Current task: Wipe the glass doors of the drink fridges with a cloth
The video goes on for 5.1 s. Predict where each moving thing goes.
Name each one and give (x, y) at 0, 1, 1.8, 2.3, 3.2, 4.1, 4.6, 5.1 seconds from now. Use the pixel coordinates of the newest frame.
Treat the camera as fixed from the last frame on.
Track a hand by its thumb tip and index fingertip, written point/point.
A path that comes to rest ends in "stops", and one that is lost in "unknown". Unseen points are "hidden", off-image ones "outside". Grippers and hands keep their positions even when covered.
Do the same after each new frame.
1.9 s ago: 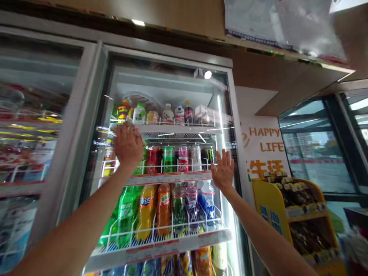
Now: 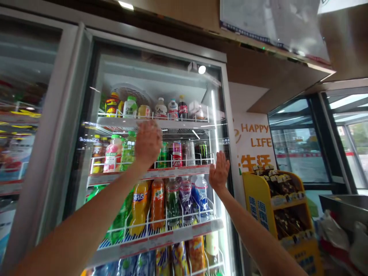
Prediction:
small beige cloth: (150, 132) (197, 150) (157, 186) (93, 198) (162, 238) (144, 236) (153, 181) (189, 170)
left hand: (164, 144)/(165, 132) (194, 152)/(199, 145) (150, 192)/(158, 181) (117, 207)/(116, 193) (152, 249)/(164, 237) (142, 243)/(156, 234) (159, 201)/(166, 187) (190, 185)/(196, 173)
right hand: (213, 165)/(219, 153) (213, 165)/(219, 153) (213, 168)/(216, 155) (200, 182)/(202, 169) (191, 197)/(196, 181) (203, 208)/(203, 194) (204, 208)/(204, 194) (219, 201)/(220, 185)

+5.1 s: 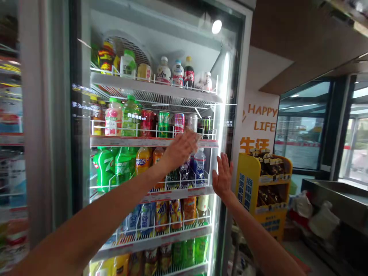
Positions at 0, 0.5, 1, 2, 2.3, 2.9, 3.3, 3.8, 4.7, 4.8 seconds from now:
small beige cloth: (190, 140) (216, 152) (215, 191) (112, 169) (124, 196) (97, 172) (104, 147) (118, 103) (142, 100) (185, 93)
left hand: (190, 154)/(197, 144) (213, 160)/(223, 154) (209, 188)/(221, 185) (130, 188)/(135, 176) (119, 200)/(132, 192) (104, 184)/(106, 172) (107, 153)/(110, 140) (120, 113)/(123, 101) (108, 117)/(92, 95) (110, 118)/(95, 95)
right hand: (215, 170)/(219, 156) (234, 170)/(238, 157) (231, 166)/(234, 153) (192, 183)/(190, 171) (170, 184)/(166, 171) (158, 183)/(153, 169) (164, 175)/(158, 161) (172, 153)/(167, 139) (141, 109)/(137, 95) (177, 100)/(178, 87)

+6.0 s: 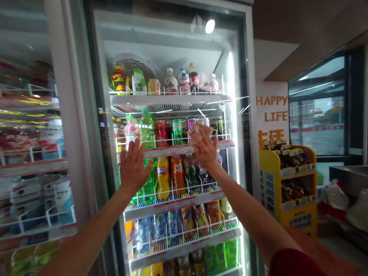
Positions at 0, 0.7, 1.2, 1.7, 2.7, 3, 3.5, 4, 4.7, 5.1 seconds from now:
small beige cloth: (201, 133) (196, 159) (180, 177) (220, 188) (198, 201) (154, 220) (196, 211) (222, 191) (195, 183) (180, 177)
left hand: (153, 161)/(144, 144) (154, 170)/(143, 154) (153, 182)/(146, 166) (154, 210)/(147, 195) (126, 246)/(120, 226) (117, 250)/(112, 231) (128, 245)/(125, 226) (142, 223)/(134, 207) (144, 213)/(136, 197) (134, 198)/(123, 182)
right hand: (195, 144)/(191, 133) (195, 169)/(194, 156) (186, 186)/(182, 175) (212, 199)/(211, 187) (182, 213)/(184, 199) (153, 232)/(146, 221) (184, 218)/(186, 205) (207, 198)/(213, 186) (199, 193)/(195, 181) (188, 186)/(183, 174)

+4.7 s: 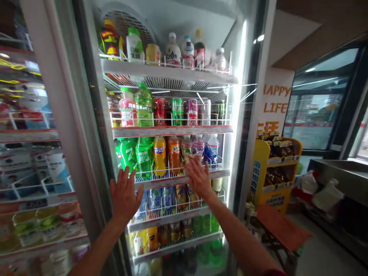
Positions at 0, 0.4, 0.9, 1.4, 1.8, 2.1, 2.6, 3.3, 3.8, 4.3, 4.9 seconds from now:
small beige cloth: (193, 163) (179, 156) (194, 145) (215, 131) (221, 123) (192, 118) (201, 97) (121, 69) (121, 99) (205, 106) (214, 129)
left hand: (142, 185)/(135, 171) (132, 172)/(122, 156) (131, 172)/(120, 156) (130, 161)/(122, 143) (131, 144)/(122, 127) (130, 134)/(120, 117) (122, 122)/(115, 106) (99, 107)/(80, 79) (116, 108)/(101, 83) (144, 126)/(136, 105) (148, 152)/(141, 135)
right hand: (195, 172)/(192, 160) (186, 164)/(182, 153) (189, 154)/(188, 142) (198, 140)/(203, 128) (207, 131)/(210, 119) (196, 127)/(192, 114) (195, 106)/(194, 91) (125, 89)/(114, 71) (136, 109)/(124, 93) (202, 116)/(203, 102) (204, 137)/(208, 124)

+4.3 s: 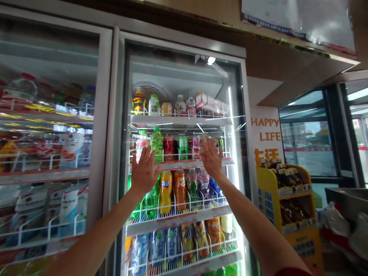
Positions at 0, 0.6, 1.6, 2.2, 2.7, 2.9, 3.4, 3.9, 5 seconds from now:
small beige cloth: (206, 145) (216, 163) (176, 202) (203, 204) (187, 213) (214, 208) (233, 208) (218, 209) (229, 200)
left hand: (158, 165)/(154, 149) (159, 188)/(156, 172) (145, 222)/(142, 202) (145, 242)/(143, 221) (150, 247)/(150, 226) (152, 247)/(152, 226) (154, 249)/(152, 229) (163, 248)/(160, 229) (153, 238)/(151, 222)
right hand: (205, 153)/(205, 142) (208, 171)/(211, 160) (179, 213)/(174, 200) (190, 218)/(192, 203) (188, 227)/(185, 212) (206, 222)/(207, 208) (218, 220)/(221, 206) (214, 225)/(213, 211) (215, 208)/(219, 196)

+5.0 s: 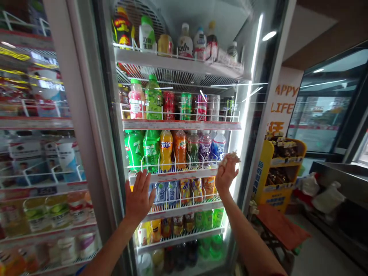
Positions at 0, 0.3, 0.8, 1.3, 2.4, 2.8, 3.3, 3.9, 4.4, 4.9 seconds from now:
small beige cloth: (231, 161) (204, 158) (221, 155) (220, 142) (174, 155) (205, 143) (245, 137) (209, 127) (178, 127) (185, 120)
left hand: (154, 187)/(150, 174) (153, 180)/(146, 166) (152, 180)/(146, 166) (143, 177)/(133, 160) (142, 176)/(132, 160) (149, 167)/(143, 150) (157, 154)/(150, 136) (155, 146)/(144, 129) (142, 140)/(132, 123) (141, 139)/(128, 121)
right hand: (215, 168)/(221, 158) (205, 168)/(205, 157) (214, 163)/(217, 152) (199, 152)/(205, 139) (174, 164)/(170, 152) (201, 153)/(201, 141) (229, 140)/(236, 130) (206, 137)/(207, 124) (184, 137)/(180, 123) (188, 127)/(187, 113)

